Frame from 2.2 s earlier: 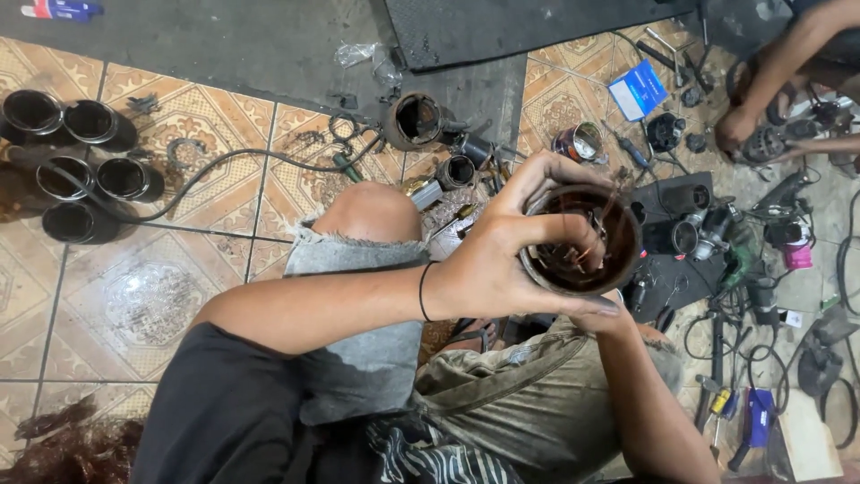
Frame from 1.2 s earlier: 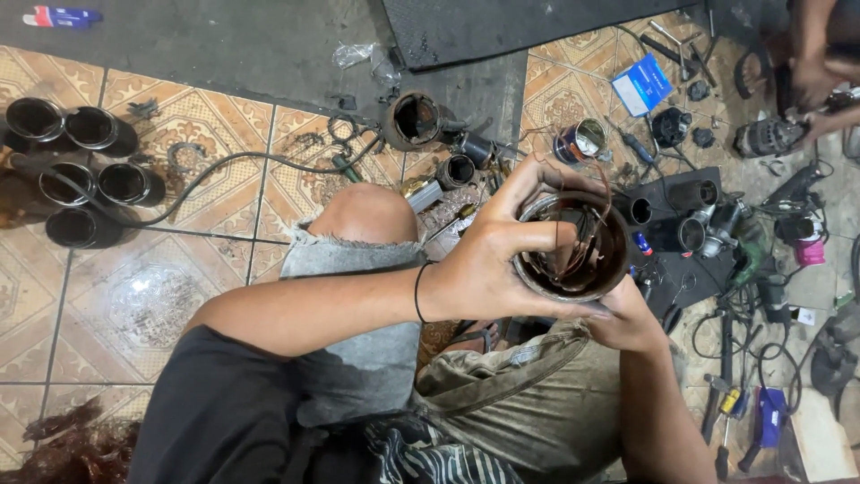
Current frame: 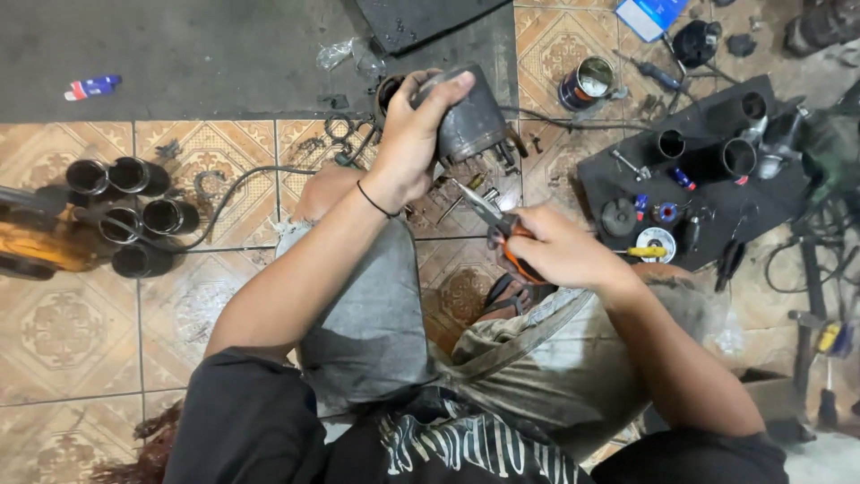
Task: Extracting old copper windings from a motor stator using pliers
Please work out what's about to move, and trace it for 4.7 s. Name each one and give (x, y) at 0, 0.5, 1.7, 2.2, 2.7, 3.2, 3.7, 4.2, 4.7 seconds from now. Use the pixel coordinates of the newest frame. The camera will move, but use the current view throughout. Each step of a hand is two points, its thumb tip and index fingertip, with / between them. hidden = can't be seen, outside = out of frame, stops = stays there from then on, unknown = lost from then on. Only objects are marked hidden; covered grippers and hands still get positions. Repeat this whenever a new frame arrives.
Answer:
dark cylindrical motor stator housing: (464, 116) (465, 132) (480, 192) (476, 203) (463, 201) (441, 171) (456, 185) (456, 196) (454, 171)
orange-handled needle-nose pliers: (505, 229) (519, 238) (516, 223) (499, 223) (562, 201) (572, 230) (496, 220) (616, 173) (503, 207)
old copper winding wire: hidden hidden (488, 133) (491, 177) (484, 185) (458, 148) (468, 169) (475, 183) (467, 143)
left hand: (464, 87)/(452, 74) (482, 114)/(445, 60) (477, 232)/(506, 131) (465, 237)/(511, 149) (447, 237)/(492, 111) (446, 218)/(458, 139) (452, 224)/(466, 140) (452, 241)/(471, 171) (460, 215)/(465, 135)
right hand: (513, 245)/(505, 254) (535, 261)/(520, 237) (535, 250)/(517, 196) (512, 247)/(506, 201) (570, 237)/(555, 201) (587, 238)/(573, 239) (516, 245)/(498, 196) (628, 195)/(617, 150) (524, 234)/(503, 189)

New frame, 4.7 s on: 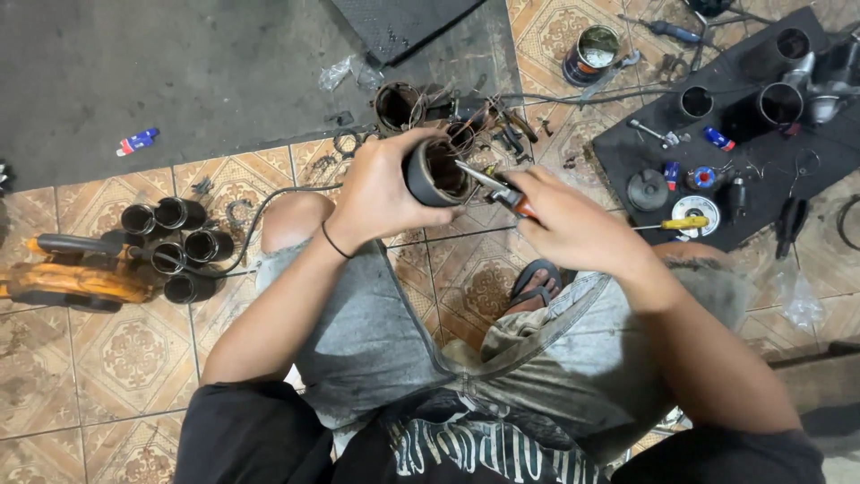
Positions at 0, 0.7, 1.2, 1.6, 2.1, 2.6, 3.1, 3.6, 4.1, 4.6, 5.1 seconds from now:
dark cylindrical motor stator housing: (438, 172) (434, 192) (441, 177) (438, 183) (430, 178) (452, 190) (433, 169) (440, 165) (427, 183) stops
orange-handled needle-nose pliers: (509, 196) (602, 152) (508, 202) (549, 181) (564, 210) (506, 191) (514, 200) (521, 183) (522, 180) (518, 182) (520, 190)
old copper winding wire: (460, 141) (449, 175) (459, 141) (471, 145) (457, 136) (475, 144) (471, 164) (489, 144) (483, 151) (479, 159) (489, 160)
left hand: (452, 213)/(443, 136) (447, 229)/(443, 156) (453, 217)/(441, 149) (449, 226)/(445, 151) (446, 219)/(441, 150) (461, 227)/(446, 156) (446, 214)/(433, 130) (457, 208)/(449, 130) (448, 215)/(449, 147) (447, 232)/(453, 164) (444, 225)/(451, 163)
right hand: (534, 220)/(506, 178) (613, 184)/(599, 147) (528, 230)/(510, 193) (560, 212)/(542, 184) (587, 226)/(552, 202) (517, 217)/(510, 171) (535, 224)/(524, 190) (538, 221)/(526, 164) (545, 215)/(514, 157) (539, 212)/(506, 159) (545, 224)/(509, 173)

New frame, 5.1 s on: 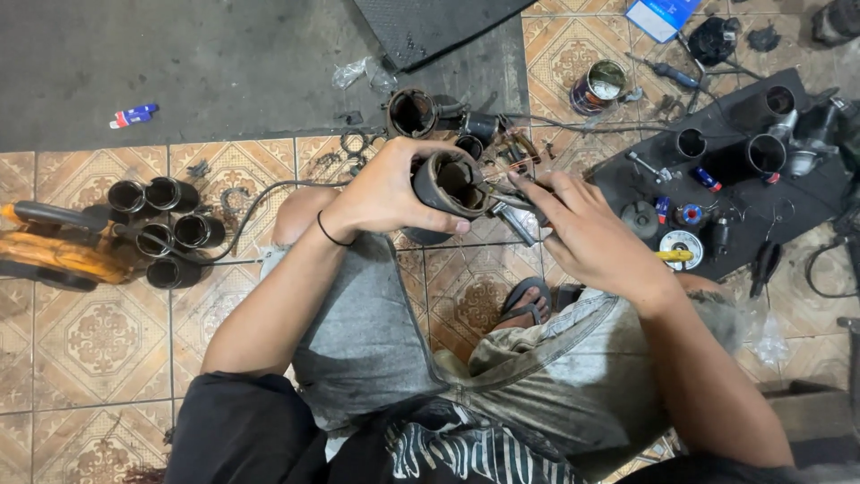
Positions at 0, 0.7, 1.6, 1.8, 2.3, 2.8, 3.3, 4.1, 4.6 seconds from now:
dark cylindrical motor stator housing: (447, 191) (453, 193) (452, 170) (436, 147) (416, 118) (442, 133) (423, 119) (452, 162) (454, 181)
orange-handled needle-nose pliers: (529, 204) (514, 218) (507, 219) (525, 230) (454, 195) (467, 201) (464, 220) (522, 186) (510, 186)
old copper winding wire: (503, 172) (488, 187) hidden hidden hidden hidden hidden hidden hidden
left hand: (460, 229)/(470, 170) (463, 239)/(469, 165) (463, 226)/(455, 189) (464, 198)/(437, 173) (390, 77)/(421, 94) (425, 94)/(431, 103) (399, 72)/(427, 89) (480, 174)/(445, 102) (485, 185)/(458, 119)
right hand: (550, 239)/(521, 187) (536, 238)/(509, 202) (543, 265)/(520, 193) (548, 267)/(518, 193) (463, 209)/(443, 204) (473, 188)/(451, 183) (478, 235)/(470, 243) (540, 222)/(515, 164) (523, 229)/(514, 168)

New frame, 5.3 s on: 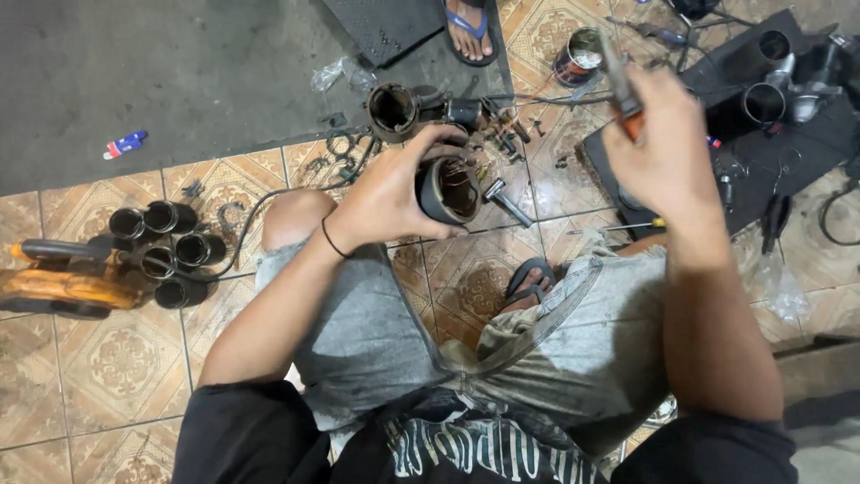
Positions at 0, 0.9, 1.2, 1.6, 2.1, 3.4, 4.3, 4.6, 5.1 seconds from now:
dark cylindrical motor stator housing: (447, 188) (443, 171) (443, 176) (424, 165) (441, 173) (427, 185) (423, 198) (438, 190) (416, 149)
orange-handled needle-nose pliers: (625, 102) (480, 165) (505, 161) (572, 155) (492, 188) (508, 182) (502, 204) (468, 208) (521, 203)
old copper winding wire: (458, 175) (468, 141) (464, 139) (447, 146) (462, 149) (469, 143) (479, 183) (458, 185) (439, 146)
left hand: (459, 235)/(463, 129) (461, 205)/(448, 119) (451, 217)/(446, 126) (443, 213)/(442, 121) (455, 216)/(450, 126) (444, 217)/(442, 125) (438, 238)/(440, 144) (454, 238)/(455, 147) (447, 190)/(436, 155)
right hand: (628, 118)/(631, 82) (500, 210)/(485, 148) (512, 202)/(509, 174) (568, 188)/(557, 149) (504, 218)/(495, 166) (534, 212)/(509, 161) (511, 224)/(489, 191) (508, 231)/(479, 193) (553, 229)/(518, 187)

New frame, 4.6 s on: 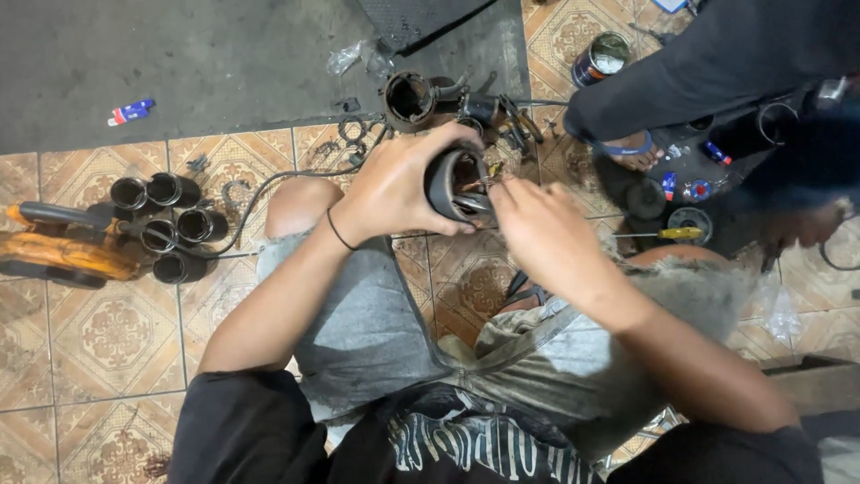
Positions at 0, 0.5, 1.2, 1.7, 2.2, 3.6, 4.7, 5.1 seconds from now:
dark cylindrical motor stator housing: (456, 184) (439, 141) (469, 129) (487, 150) (462, 135) (449, 85) (478, 150) (481, 167)
orange-handled needle-nose pliers: (481, 204) (538, 204) (476, 193) hidden hidden (488, 165) (565, 174) (567, 178)
old copper winding wire: (473, 180) (463, 139) (447, 78) (529, 93) (484, 120) (456, 28) (491, 126) (496, 147)
left hand: (468, 235)/(478, 142) (467, 186)/(459, 148) (454, 101)/(441, 112) (525, 215)/(501, 180) (506, 189)/(479, 163) (416, 43)/(421, 47) (504, 181)/(471, 72) (499, 207)/(496, 106)
right hand: (519, 231)/(494, 190) (568, 233)/(536, 188) (494, 196)/(468, 173) (504, 203)/(479, 175) (499, 192)/(505, 152) (481, 181)/(484, 190) (561, 200)/(551, 154) (559, 197)/(549, 160)

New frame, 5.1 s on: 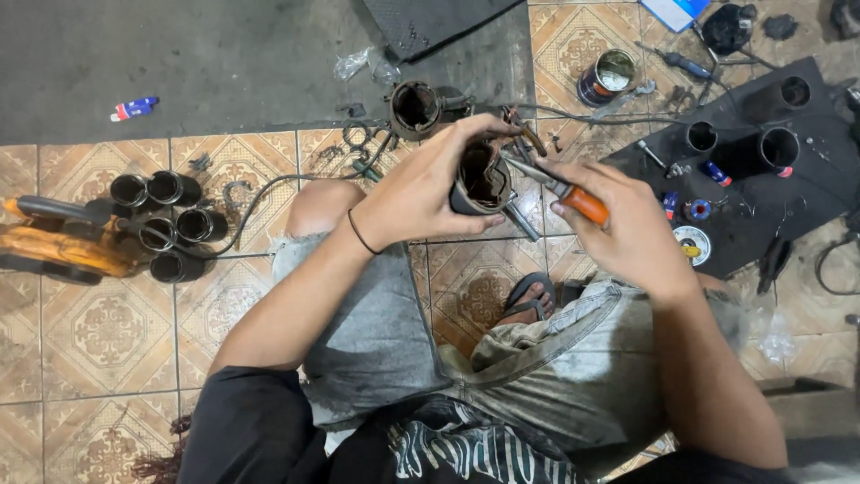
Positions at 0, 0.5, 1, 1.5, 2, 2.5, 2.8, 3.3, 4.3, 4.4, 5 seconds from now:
dark cylindrical motor stator housing: (480, 179) (478, 187) (463, 189) (455, 167) (462, 175) (454, 178) (456, 179) (444, 163) (451, 177) (451, 182) (449, 174)
orange-handled needle-nose pliers: (564, 192) (543, 206) (662, 147) (578, 223) (522, 208) (512, 217) (576, 185) (600, 200) (513, 211) (529, 201) (656, 182)
old copper winding wire: (494, 159) (493, 169) (478, 172) (467, 155) (465, 164) (459, 180) (469, 166) (460, 151) (470, 156) (470, 152) (465, 149)
left hand: (496, 219)/(497, 119) (491, 229)/(511, 130) (458, 231)/(490, 114) (462, 215)/(476, 107) (477, 216)/(479, 109) (465, 220)/(476, 114) (465, 221)/(475, 115) (460, 211)/(459, 105) (457, 217)/(466, 119) (455, 222)/(467, 123) (459, 228)/(473, 116)
right hand: (556, 211)/(547, 173) (551, 227)/(533, 188) (639, 153)/(658, 111) (587, 243)/(566, 220) (527, 231)/(515, 189) (523, 241)/(512, 198) (572, 206)/(571, 164) (605, 218)/(588, 178) (531, 226)/(511, 191) (542, 220)/(526, 183) (635, 175)/(641, 119)

